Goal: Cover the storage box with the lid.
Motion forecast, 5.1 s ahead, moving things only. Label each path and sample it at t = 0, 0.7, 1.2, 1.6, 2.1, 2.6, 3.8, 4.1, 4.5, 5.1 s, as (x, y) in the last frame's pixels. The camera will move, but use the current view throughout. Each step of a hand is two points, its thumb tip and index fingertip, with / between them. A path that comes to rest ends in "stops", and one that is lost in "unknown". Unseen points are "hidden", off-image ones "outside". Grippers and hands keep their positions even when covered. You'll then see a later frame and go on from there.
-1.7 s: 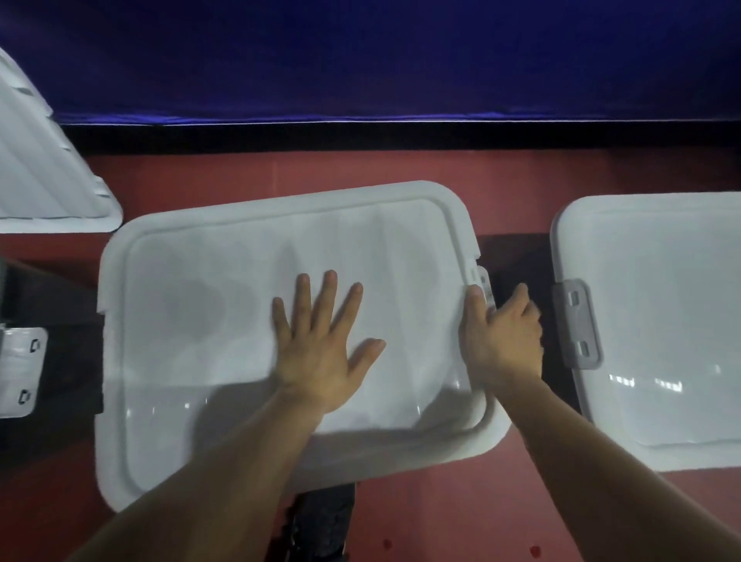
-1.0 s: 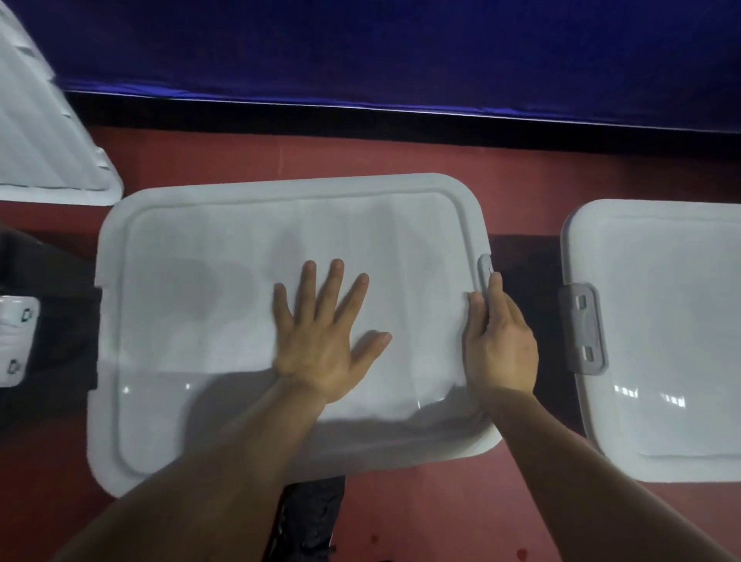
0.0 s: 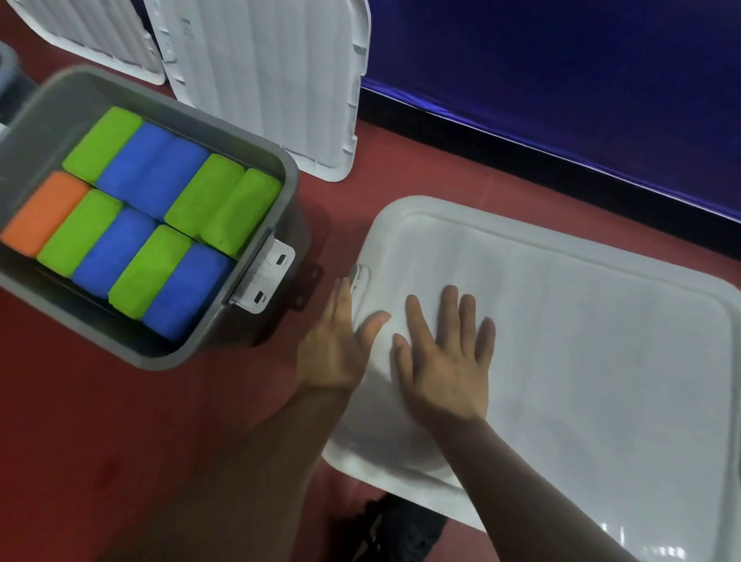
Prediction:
white plastic box lid: (266, 75) (266, 75) (266, 75) (266, 75) (277, 116) (253, 138) (211, 228) (200, 237) (197, 238) (228, 252)
left hand: (385, 311)/(348, 272) (236, 171)/(242, 150) (145, 35)/outside outside outside outside (145, 229)/(172, 182) (146, 226)/(168, 181) (150, 234)/(171, 185) (96, 179)/(124, 158)
right hand: (404, 338)/(419, 298) (245, 193)/(288, 153) (181, 63)/(223, 34) outside outside (105, 4)/(184, 43) (211, 249)/(249, 257) (226, 241)/(286, 273) (219, 241)/(271, 251) (116, 195)/(151, 177)

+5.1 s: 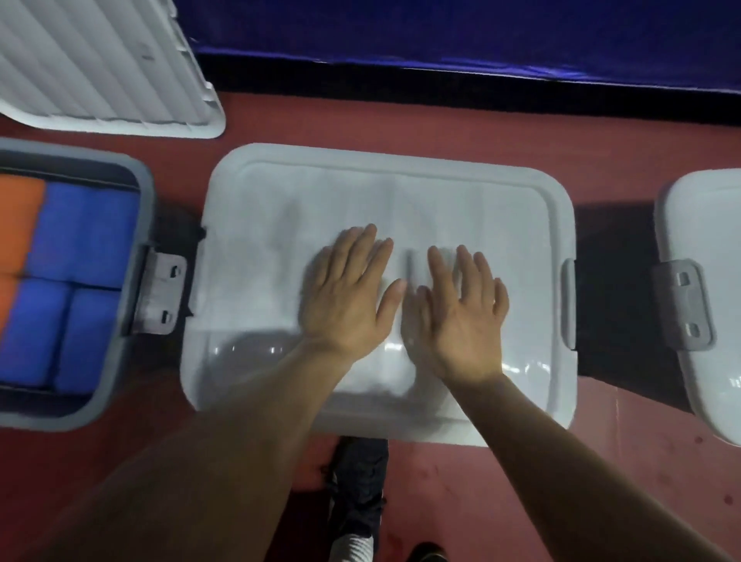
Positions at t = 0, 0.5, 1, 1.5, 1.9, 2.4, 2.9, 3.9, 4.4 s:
white plastic box lid: (382, 292) (393, 298) (390, 294) (396, 295) (276, 286) stops
white plastic box lid: (98, 64) (98, 64) (98, 64) (98, 64) (98, 64) (98, 64) (108, 48) (75, 226) (85, 257)
left hand: (397, 277)/(382, 241) (227, 275)/(183, 245) (233, 277)/(183, 258) (237, 285)/(189, 252) (112, 167)/(100, 140) outside outside outside outside
right hand: (430, 286)/(441, 251) (267, 310)/(272, 274) (268, 308)/(273, 273) (267, 313)/(272, 277) (187, 235)/(202, 201) outside outside outside (9, 313)/(46, 307)

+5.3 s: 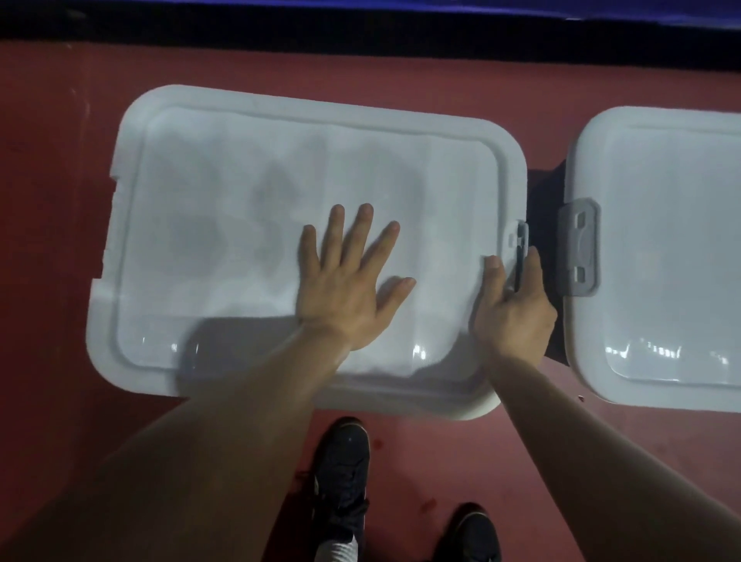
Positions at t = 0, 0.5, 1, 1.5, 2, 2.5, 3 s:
white plastic box lid: (310, 249) (347, 257) (371, 253) (374, 256) (346, 256) (300, 250) (301, 249)
left hand: (405, 277)/(386, 222) (254, 236)/(236, 208) (150, 205)/(88, 197) (152, 216)/(106, 216) (152, 212)/(116, 188) (402, 277)/(377, 222) (406, 277)/(382, 223)
right hand: (498, 256)/(538, 246) (448, 263)/(473, 225) (247, 256)/(254, 214) (243, 254)/(253, 215) (250, 254)/(255, 219) (472, 283)/(526, 255) (490, 277)/(522, 248)

